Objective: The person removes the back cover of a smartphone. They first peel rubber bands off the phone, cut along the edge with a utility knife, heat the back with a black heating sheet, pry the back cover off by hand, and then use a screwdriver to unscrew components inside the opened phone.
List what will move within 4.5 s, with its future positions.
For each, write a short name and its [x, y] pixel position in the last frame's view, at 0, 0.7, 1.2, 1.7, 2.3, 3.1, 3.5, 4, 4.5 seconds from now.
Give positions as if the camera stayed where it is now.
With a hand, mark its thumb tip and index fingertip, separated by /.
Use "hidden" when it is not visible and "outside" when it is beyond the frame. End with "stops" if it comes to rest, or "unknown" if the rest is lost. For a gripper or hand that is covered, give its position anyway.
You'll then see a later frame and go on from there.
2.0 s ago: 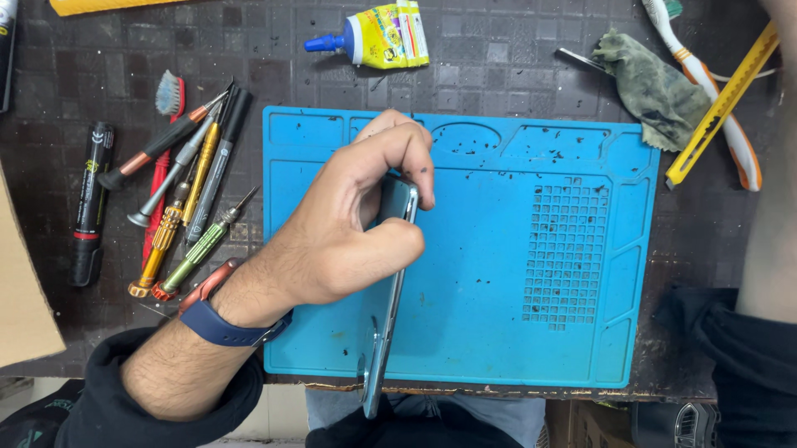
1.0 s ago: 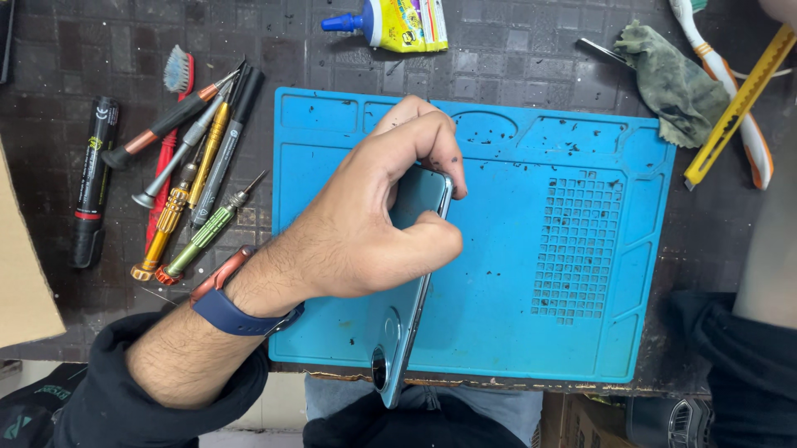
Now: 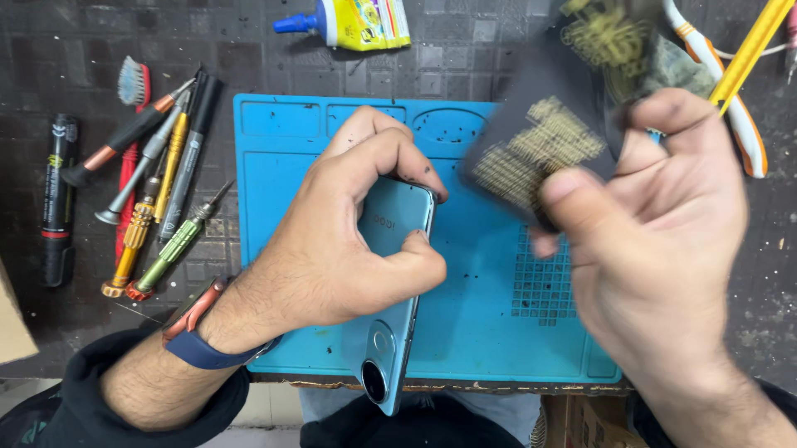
light blue smartphone: [394, 294] [395, 294] [393, 294] [394, 292] [394, 290] [398, 286] [401, 283] [406, 273] [413, 271]
black plastic sheet with gold HD+ lettering: [579, 87] [596, 145] [592, 154] [602, 154] [601, 156] [567, 110] [600, 139] [592, 126] [584, 111]
left hand: [418, 247]/[423, 199] [420, 246]/[432, 196] [421, 244]/[434, 194] [426, 243]/[433, 193] [429, 242]/[436, 192] [432, 223]/[442, 186] [431, 215]/[438, 181] [440, 207]/[438, 171] [448, 219]/[449, 168]
right hand: [567, 173]/[631, 118] [527, 238]/[664, 136] [519, 254]/[658, 162] [525, 265]/[646, 186] [530, 256]/[654, 179] [523, 224]/[649, 144] [476, 243]/[467, 263] [482, 220]/[477, 234] [485, 199]/[478, 217]

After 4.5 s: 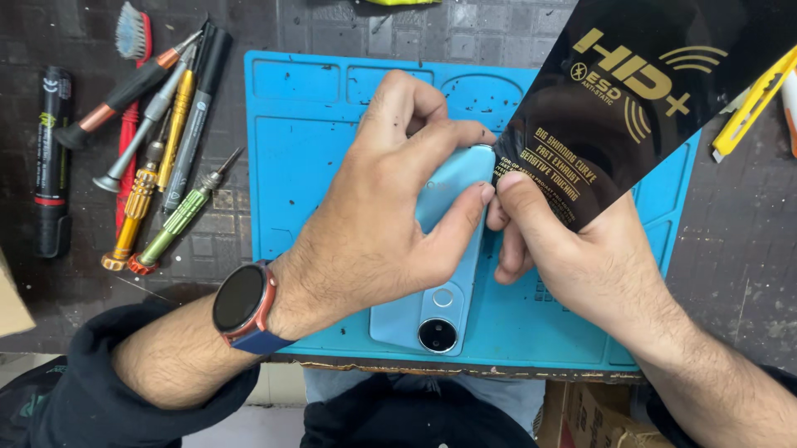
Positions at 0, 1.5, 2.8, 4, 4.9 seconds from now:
light blue smartphone: [435, 251] [417, 251] [428, 248] [431, 260] [442, 255]
black plastic sheet with gold HD+ lettering: [629, 81] [606, 75] [612, 50] [567, 48] [617, 57]
left hand: [474, 196]/[478, 141] [472, 151]/[463, 137] [445, 119]/[441, 121] [439, 129]/[450, 110] [441, 128]/[448, 111]
right hand: [511, 177]/[502, 196] [496, 193]/[494, 193] [508, 161]/[511, 155] [499, 163]/[509, 163] [508, 157]/[514, 154]

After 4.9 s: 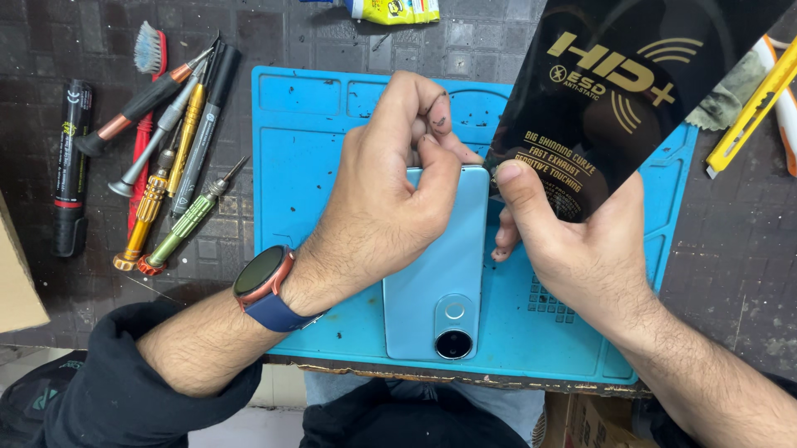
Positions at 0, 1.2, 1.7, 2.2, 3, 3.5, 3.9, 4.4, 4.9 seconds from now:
light blue smartphone: [436, 263] [432, 268] [433, 263] [447, 255] [437, 271] [429, 275] [426, 278] [428, 295] [421, 301]
black plastic sheet with gold HD+ lettering: [608, 75] [578, 83] [575, 90] [690, 88] [636, 136] [625, 160] [612, 185] [628, 153] [592, 202]
left hand: [437, 140]/[444, 124] [445, 140]/[436, 125] [445, 138]/[432, 116] [389, 105]/[485, 168] [442, 145]/[506, 199] [452, 153]/[502, 220] [458, 161]/[500, 231] [469, 154]/[501, 281] [443, 142]/[504, 276]
right hand: [502, 169]/[509, 166] [498, 173]/[504, 178] [495, 176]/[501, 184] [544, 178]/[543, 173] [528, 201]/[534, 187] [527, 205]/[538, 185] [516, 207]/[513, 154] [510, 218]/[514, 197] [511, 218]/[516, 207]

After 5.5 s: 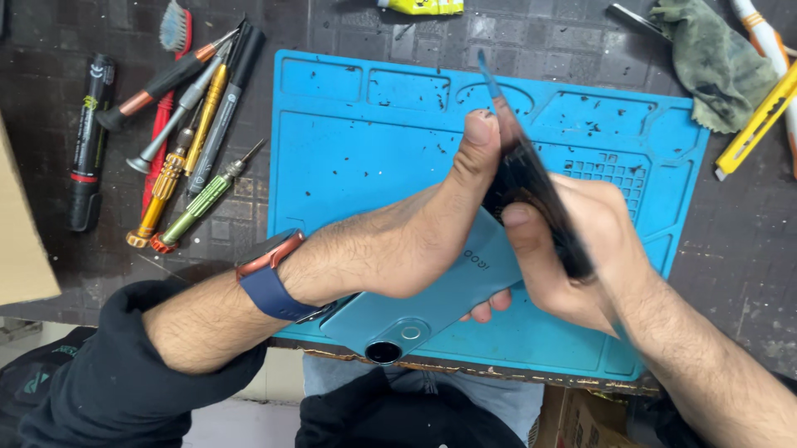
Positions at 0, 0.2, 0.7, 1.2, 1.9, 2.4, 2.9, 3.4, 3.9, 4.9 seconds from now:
light blue smartphone: [426, 286] [427, 283] [425, 291] [432, 290] [445, 150] [461, 174] [462, 185] [460, 186] stops
black plastic sheet with gold HD+ lettering: [545, 199] [541, 192] [629, 147] [604, 127] [744, 56] [687, 107] [658, 187] [681, 187] [672, 188] [662, 248]
left hand: [474, 112]/[523, 258] [471, 112]/[522, 248] [467, 136]/[505, 280] [459, 114]/[523, 235] [371, 168]/[407, 78] [354, 63]/[441, 61] [430, 90]/[455, 91] [477, 119]/[430, 106] [467, 110]/[429, 121] [481, 102]/[438, 112]
right hand: [513, 215]/[512, 209] [516, 220]/[521, 226] [519, 248]/[524, 229] [508, 243]/[506, 199] [608, 145]/[583, 124] [616, 230]/[606, 208] [570, 266]/[573, 262] [576, 253]/[576, 257] [569, 280]/[564, 259] [543, 264]/[551, 276]

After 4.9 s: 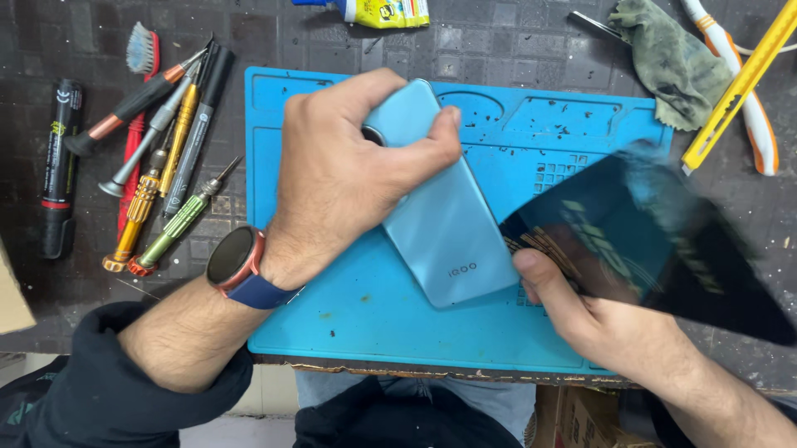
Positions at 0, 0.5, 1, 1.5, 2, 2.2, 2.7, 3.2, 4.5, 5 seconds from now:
light blue smartphone: [436, 198] [441, 203] [443, 200] [445, 199] [446, 199] [445, 197] [446, 197] [448, 198] [459, 243] [460, 244]
black plastic sheet with gold HD+ lettering: [635, 243] [648, 185] [654, 182] [654, 185] [649, 183] [647, 181] [642, 174] [639, 167] [608, 61] [577, 53]
left hand: [450, 111]/[410, 122] [460, 126]/[417, 134] [458, 119]/[420, 120] [460, 121]/[418, 117] [459, 122]/[417, 120] [458, 120]/[416, 118] [461, 122]/[416, 119] [461, 120]/[415, 120] [459, 143]/[441, 171] [460, 147]/[441, 171]
right hand: [523, 264]/[532, 275] [521, 245]/[525, 257] [518, 239]/[514, 229] [517, 240]/[517, 230] [516, 236]/[519, 223] [516, 236]/[519, 216] [514, 232]/[518, 217] [515, 226]/[522, 212] [507, 153]/[514, 175] [500, 152]/[523, 194]

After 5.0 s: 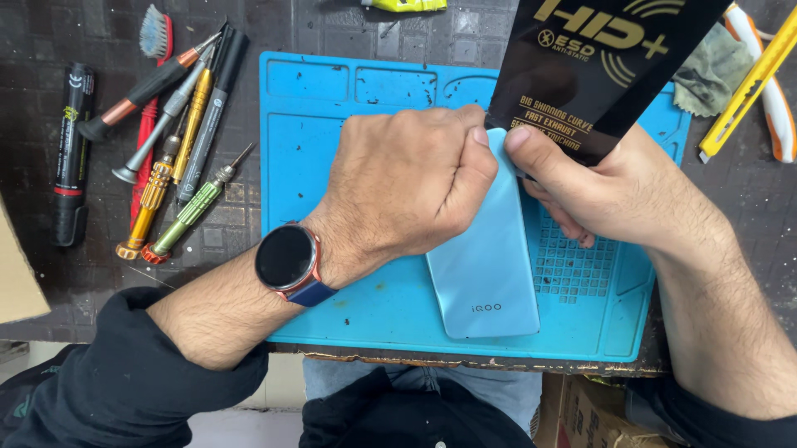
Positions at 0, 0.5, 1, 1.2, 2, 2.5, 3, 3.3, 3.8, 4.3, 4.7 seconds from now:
light blue smartphone: [476, 233] [494, 209] [480, 217] [467, 220] [459, 232] [458, 239] [458, 246] [458, 246] [464, 248] [464, 247] [471, 250]
black plastic sheet with gold HD+ lettering: [598, 37] [729, 38] [719, 14] outside [687, 65] [698, 89] [675, 140] [646, 163] [638, 132] [630, 112] [626, 81]
left hand: [478, 134]/[456, 159] [478, 148]/[477, 105] [463, 151]/[537, 158] [390, 94]/[539, 161] [421, 94]/[533, 207] [423, 104]/[536, 206] [445, 110]/[529, 234] [453, 108]/[529, 237] [459, 110]/[531, 237] [463, 102]/[529, 238] [470, 102]/[533, 234]
right hand: [516, 140]/[539, 182] [572, 131]/[554, 149] [577, 145]/[568, 121] [576, 134]/[561, 139] [570, 154]/[559, 169] [572, 181]/[567, 190] [565, 184]/[569, 165] [559, 184]/[569, 175] [561, 182]/[566, 169] [558, 172]/[561, 159] [546, 158]/[541, 149]

